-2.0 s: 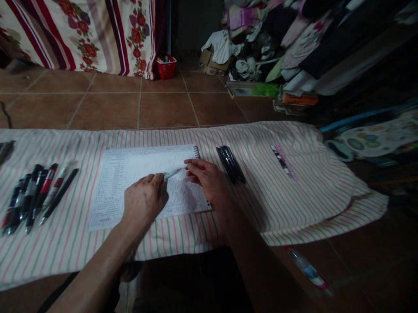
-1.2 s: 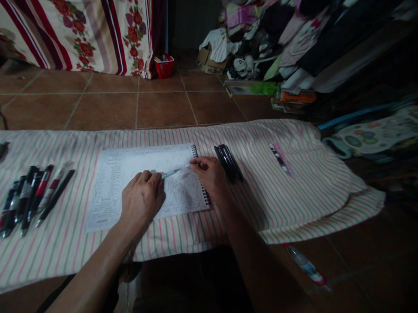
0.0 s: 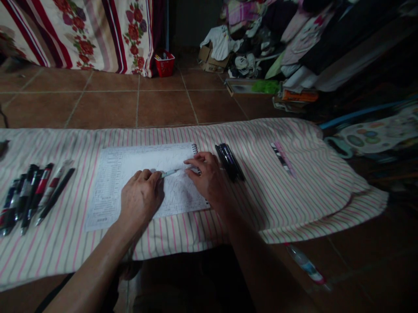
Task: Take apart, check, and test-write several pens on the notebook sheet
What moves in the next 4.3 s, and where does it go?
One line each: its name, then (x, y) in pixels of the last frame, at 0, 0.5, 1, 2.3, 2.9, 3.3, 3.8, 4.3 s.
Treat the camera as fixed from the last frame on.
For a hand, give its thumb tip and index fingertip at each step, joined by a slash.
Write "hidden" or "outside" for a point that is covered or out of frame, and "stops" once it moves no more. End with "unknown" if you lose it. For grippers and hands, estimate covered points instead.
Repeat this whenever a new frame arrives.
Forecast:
left hand: (160, 180)/(160, 179) (158, 180)/(160, 175) (156, 181)/(158, 177) (150, 181)/(151, 179) (152, 181)/(154, 177) (157, 181)/(159, 178) (157, 181)/(158, 178) (151, 183)/(154, 178)
right hand: (188, 169)/(184, 163) (181, 173)/(177, 168) (183, 172)/(177, 170) (182, 173)/(178, 169) (183, 168)/(178, 165) (179, 172)/(173, 168) (181, 171)/(176, 170) (185, 170)/(180, 168)

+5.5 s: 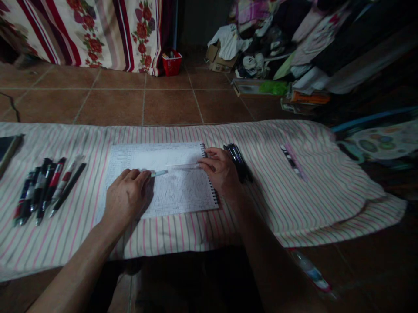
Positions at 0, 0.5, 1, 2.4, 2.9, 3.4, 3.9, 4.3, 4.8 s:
pale green patterned pen barrel: (153, 175) (160, 175) (162, 176) (172, 178) (162, 174) (168, 176) (179, 184) (183, 180) (176, 178)
left hand: (148, 180)/(150, 176) (154, 181)/(156, 177) (157, 182)/(159, 176) (172, 183)/(170, 173) (161, 170)/(154, 166) (163, 173)/(160, 176) (178, 188)/(177, 186) (175, 185)/(177, 177) (169, 182)/(173, 175)
right hand: (201, 164)/(197, 162) (195, 164)/(191, 161) (194, 163)/(191, 161) (185, 176)/(180, 174) (183, 176)/(182, 176) (184, 177)/(186, 178) (191, 180)/(191, 183) (194, 184)/(189, 178) (204, 167)/(200, 168)

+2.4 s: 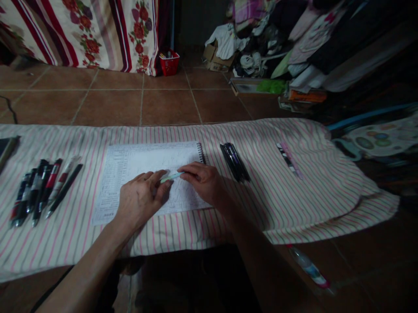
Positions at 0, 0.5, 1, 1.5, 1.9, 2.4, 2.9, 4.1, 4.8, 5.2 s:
pale green patterned pen barrel: (168, 177) (158, 173) (164, 176) (175, 183) (179, 179) (172, 178) (171, 174) (165, 174) stops
left hand: (167, 182)/(166, 173) (157, 170)/(150, 166) (158, 172)/(155, 176) (174, 187)/(174, 185) (171, 184)/(173, 176) (165, 181)/(169, 174) (168, 176)/(171, 173) (163, 176)/(167, 174) (159, 177)/(161, 175) (159, 178)/(162, 173)
right hand: (180, 175)/(176, 173) (178, 175)/(178, 175) (180, 176)/(181, 177) (186, 179)/(187, 181) (190, 182)/(185, 177) (200, 166)/(196, 167) (188, 175)/(181, 168) (197, 160)/(191, 160) (200, 159)/(195, 157) (197, 161)/(193, 158)

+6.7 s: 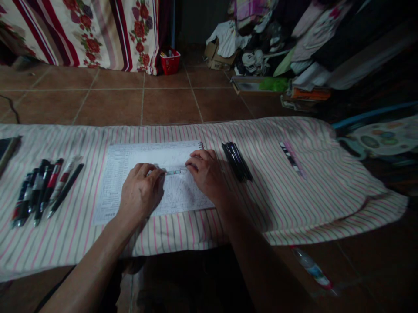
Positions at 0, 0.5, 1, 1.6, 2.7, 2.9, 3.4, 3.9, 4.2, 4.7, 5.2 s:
thin pen ink refill: (176, 166) (177, 164) (178, 164) (180, 163) (197, 160) (197, 160) (197, 158) (195, 158) (194, 159) (188, 160) (181, 163)
left hand: (162, 177)/(165, 171) (160, 176)/(163, 168) (161, 170)/(162, 161) (165, 169)/(167, 167) (166, 176)/(170, 171) (166, 174)/(169, 172) (165, 173)/(167, 170) (166, 172)/(167, 171) (167, 172)/(168, 170) (167, 173)/(168, 171) (167, 176)/(172, 165)
right hand: (188, 165)/(185, 167) (191, 161)/(187, 163) (194, 159)/(189, 161) (194, 156)/(193, 155) (205, 152)/(206, 152) (206, 151)/(206, 151) (204, 150)/(205, 150) (206, 149)/(205, 149) (205, 149)/(205, 149) (193, 154)/(196, 151) (184, 159)/(184, 159)

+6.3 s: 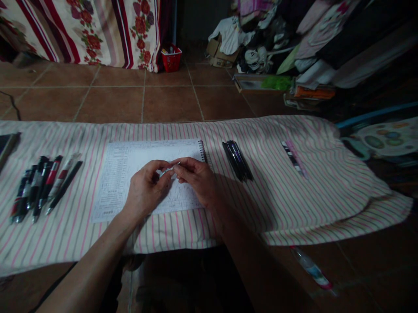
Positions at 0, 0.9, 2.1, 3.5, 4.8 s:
small pen tip cone: hidden (182, 167) (186, 156) (177, 163) (182, 161)
left hand: (172, 172)/(170, 169) (163, 170)/(161, 172) (164, 168)/(162, 171) (171, 172)/(170, 174) (168, 169)/(167, 172)
right hand: (173, 166)/(170, 165) (182, 168)/(181, 168) (187, 157)/(186, 156) (181, 158)/(183, 154) (186, 155)/(187, 150)

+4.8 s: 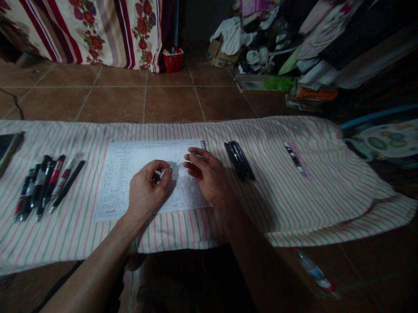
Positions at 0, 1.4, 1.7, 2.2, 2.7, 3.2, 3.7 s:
small pen tip cone: (185, 161) (180, 163) (180, 163) (178, 163) (178, 164) (177, 163) (175, 164)
right hand: (188, 155)/(190, 151) (183, 159)/(180, 155) (183, 159)/(179, 156) (181, 160)/(177, 157) (181, 159)/(177, 157) (179, 161)/(175, 158) (177, 163)/(172, 160)

